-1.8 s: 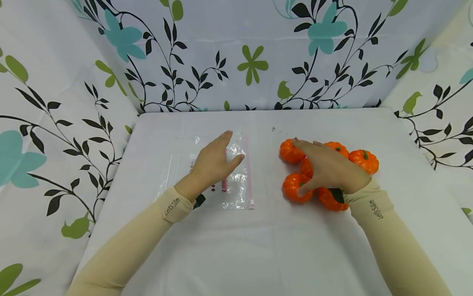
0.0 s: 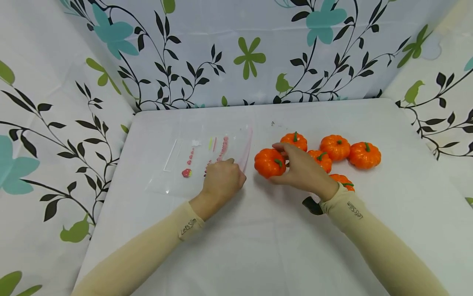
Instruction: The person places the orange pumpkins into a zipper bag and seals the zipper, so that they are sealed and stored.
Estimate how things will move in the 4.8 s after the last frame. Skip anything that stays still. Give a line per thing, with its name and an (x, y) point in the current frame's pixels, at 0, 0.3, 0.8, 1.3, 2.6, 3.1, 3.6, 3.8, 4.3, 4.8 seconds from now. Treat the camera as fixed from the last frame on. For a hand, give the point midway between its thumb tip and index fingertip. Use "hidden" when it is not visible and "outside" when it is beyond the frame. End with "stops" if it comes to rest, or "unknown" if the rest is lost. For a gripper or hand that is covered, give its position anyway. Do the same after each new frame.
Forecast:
clear zipper bag with red print: (202, 160) (205, 154) (210, 152) stops
small orange pumpkin: (270, 163) (254, 159) (247, 166) (232, 167) (200, 159) stops
small orange pumpkin: (340, 185) (340, 185) (340, 185) (340, 185) (340, 185) (340, 185) (340, 185) (340, 185) (336, 188) (331, 192)
left hand: (230, 177) (230, 168) (235, 172) (238, 176) (243, 173) stops
right hand: (266, 163) (251, 158) (242, 168) (239, 170) (231, 167) (256, 167) (307, 152) (322, 157) (331, 181) (325, 192)

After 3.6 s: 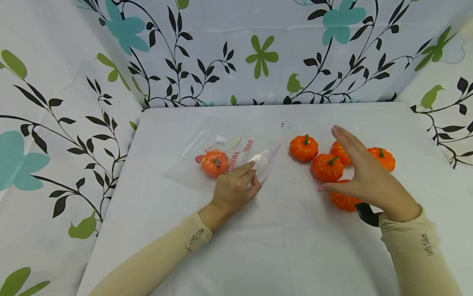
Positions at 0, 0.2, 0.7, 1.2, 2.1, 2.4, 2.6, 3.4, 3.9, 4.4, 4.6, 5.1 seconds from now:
small orange pumpkin: (215, 164) (215, 164) (215, 164) (215, 164) (215, 164) (215, 164) (215, 164) (215, 164) (215, 164) (203, 164) (197, 162) (193, 163)
small orange pumpkin: (347, 196) (347, 196) (348, 194) (343, 198) (274, 172) (266, 169) (258, 170) (237, 171) (236, 167) (229, 167) (224, 167) (221, 169)
right hand: (320, 158) (335, 163) (342, 186) (335, 198) (269, 171) (262, 170) (257, 170) (241, 172) (261, 167) (256, 175) (251, 171) (249, 174)

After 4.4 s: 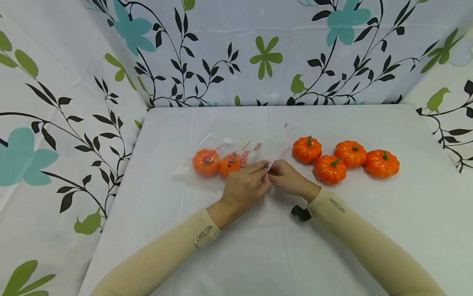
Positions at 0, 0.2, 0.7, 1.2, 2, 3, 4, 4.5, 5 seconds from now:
small orange pumpkin: (330, 169) (330, 169) (330, 169) (330, 169) (330, 169) (313, 171) (266, 165) (258, 159) (251, 155)
right hand: (259, 175) (254, 171) (251, 174) (287, 167) (326, 162) (311, 173) (264, 168) (256, 159) (258, 158)

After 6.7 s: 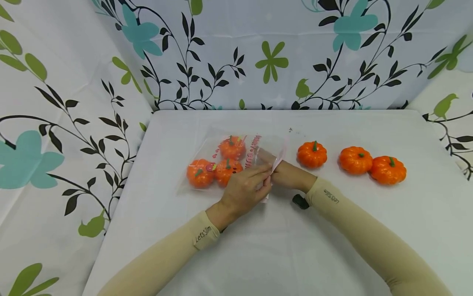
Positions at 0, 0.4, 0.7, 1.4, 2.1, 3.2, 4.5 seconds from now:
small orange pumpkin: (312, 155) (312, 155) (312, 155) (313, 154) (299, 159) (260, 160) (258, 155)
right hand: (254, 163) (287, 166) (312, 147) (311, 151) (297, 158) (261, 159) (275, 165)

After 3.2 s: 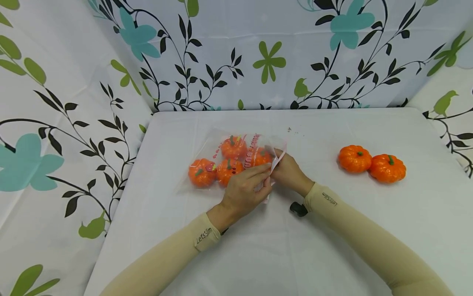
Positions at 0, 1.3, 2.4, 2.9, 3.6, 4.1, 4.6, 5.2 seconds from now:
small orange pumpkin: (259, 160) (255, 155) (241, 148) stops
small orange pumpkin: (355, 159) (355, 159) (355, 159) (355, 159) (355, 159) (355, 159) (352, 159) (313, 161)
right hand: (259, 159) (274, 165) (253, 156) (252, 156) (325, 150) (348, 154) (347, 160) (309, 161)

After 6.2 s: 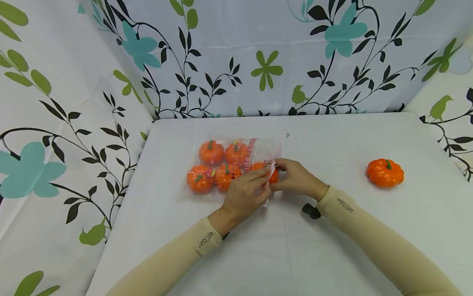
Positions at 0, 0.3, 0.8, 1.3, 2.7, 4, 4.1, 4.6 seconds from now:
small orange pumpkin: (265, 173) (261, 175) (260, 175) (263, 174) (252, 175) stops
right hand: (263, 176) (261, 178) (258, 180) (263, 177) (257, 175) (279, 181) (287, 181) (349, 155)

